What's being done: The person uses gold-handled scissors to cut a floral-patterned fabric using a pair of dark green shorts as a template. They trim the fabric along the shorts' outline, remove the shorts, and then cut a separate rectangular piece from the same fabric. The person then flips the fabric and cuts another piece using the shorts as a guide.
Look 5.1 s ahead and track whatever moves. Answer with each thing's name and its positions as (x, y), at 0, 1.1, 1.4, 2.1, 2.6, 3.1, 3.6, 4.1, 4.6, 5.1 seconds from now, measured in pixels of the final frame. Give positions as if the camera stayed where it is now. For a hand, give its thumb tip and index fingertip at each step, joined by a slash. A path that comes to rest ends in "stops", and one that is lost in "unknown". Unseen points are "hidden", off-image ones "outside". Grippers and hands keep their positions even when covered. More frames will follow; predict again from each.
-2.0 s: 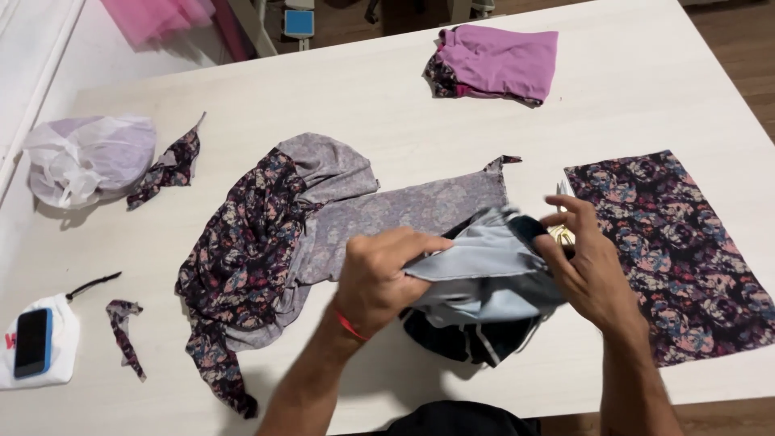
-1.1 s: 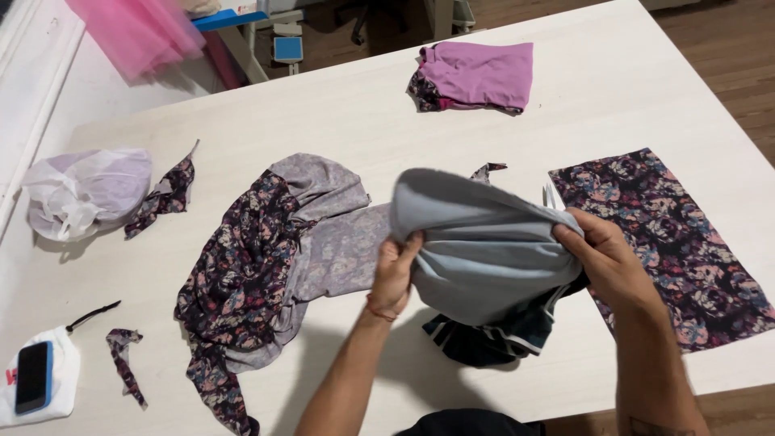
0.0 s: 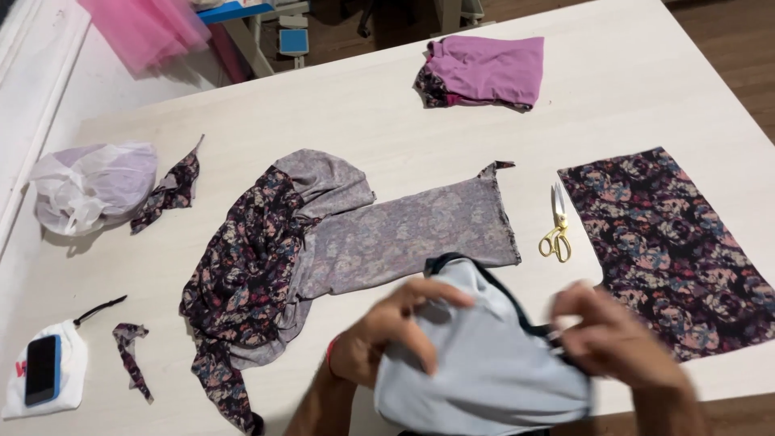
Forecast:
dark green shorts with pale blue lining: (482, 357) (498, 340) (469, 376) (453, 308) (450, 302) (448, 299) (446, 295) (445, 297) stops
gold-handled scissors: (558, 225) (558, 225) (558, 225) (558, 225) (558, 225) (558, 225) (558, 225) (561, 232) (552, 269) (520, 301)
left hand: (413, 384)/(430, 370) (425, 365)/(423, 362) (418, 358)/(409, 356) (422, 259)/(412, 248) (419, 233)/(416, 234) (468, 257)/(470, 242) (493, 261)/(492, 240) (507, 274)/(504, 247) (515, 301)/(502, 273) (496, 295)/(498, 278)
right hand: (579, 348)/(574, 332) (556, 351)/(550, 330) (533, 389)/(537, 386) (509, 266)/(512, 266) (502, 255)/(512, 261) (499, 263)/(499, 252) (546, 263)/(543, 255) (560, 274)/(570, 274) (553, 307)/(576, 297) (522, 327)/(508, 351)

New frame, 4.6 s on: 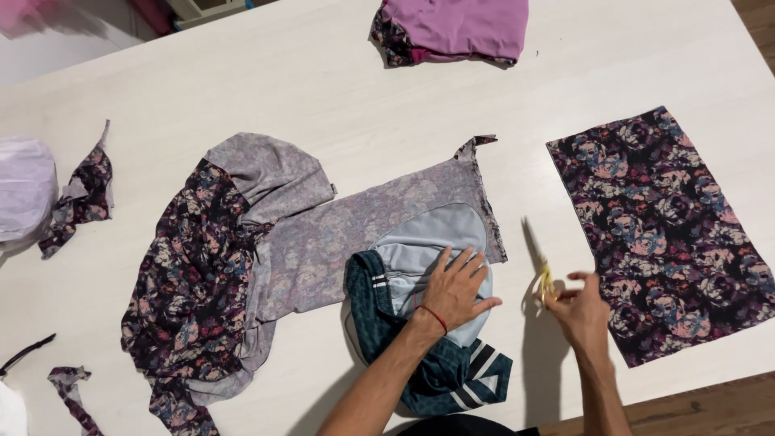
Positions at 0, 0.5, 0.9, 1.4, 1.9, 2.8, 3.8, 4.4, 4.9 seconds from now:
gold-handled scissors: (540, 265) (508, 320) (496, 309) (496, 305) (493, 300) (494, 298) (502, 279) (509, 275) (511, 270)
left hand: (501, 304)/(485, 269) (480, 293)/(481, 273) (475, 287)/(480, 272) (483, 291)/(482, 273) (487, 307)/(486, 253) (484, 307)/(484, 256) (483, 306)/(485, 255) (509, 321)/(502, 280) (526, 313)/(518, 268)
right hand: (539, 297)/(563, 283) (510, 333)/(496, 356) (493, 322)/(489, 346) (492, 313)/(491, 342) (489, 307)/(473, 326) (487, 308)/(468, 319) (497, 294)/(504, 317) (506, 287)/(513, 311) (509, 281)/(515, 306)

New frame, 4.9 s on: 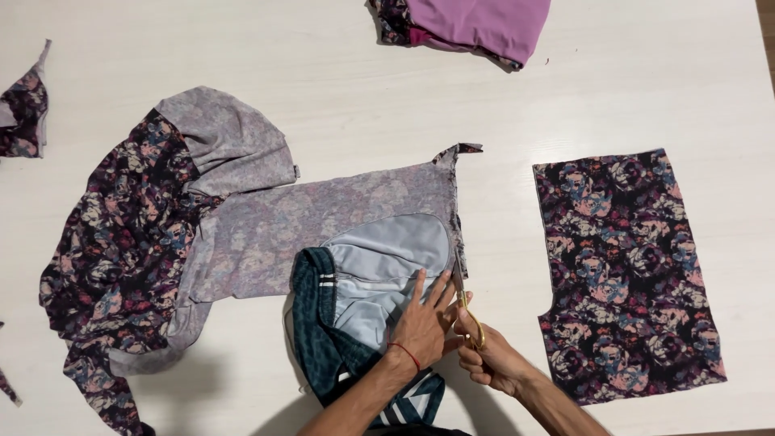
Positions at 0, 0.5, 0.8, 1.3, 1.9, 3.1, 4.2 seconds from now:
gold-handled scissors: (463, 297) (463, 296) (464, 292) (468, 277) (472, 262) (482, 237) (492, 205)
left hand: (470, 341)/(472, 292) (465, 336)/(466, 294) (471, 345)/(468, 292) (467, 346)/(465, 290) (470, 344)/(460, 299) (480, 339)/(466, 290) (484, 329)/(473, 293)
right hand: (458, 309)/(459, 333) (454, 311)/(456, 331) (458, 306)/(453, 323) (463, 292)/(468, 312) (473, 280)/(477, 298) (490, 254)/(497, 267) (520, 211)/(529, 223)

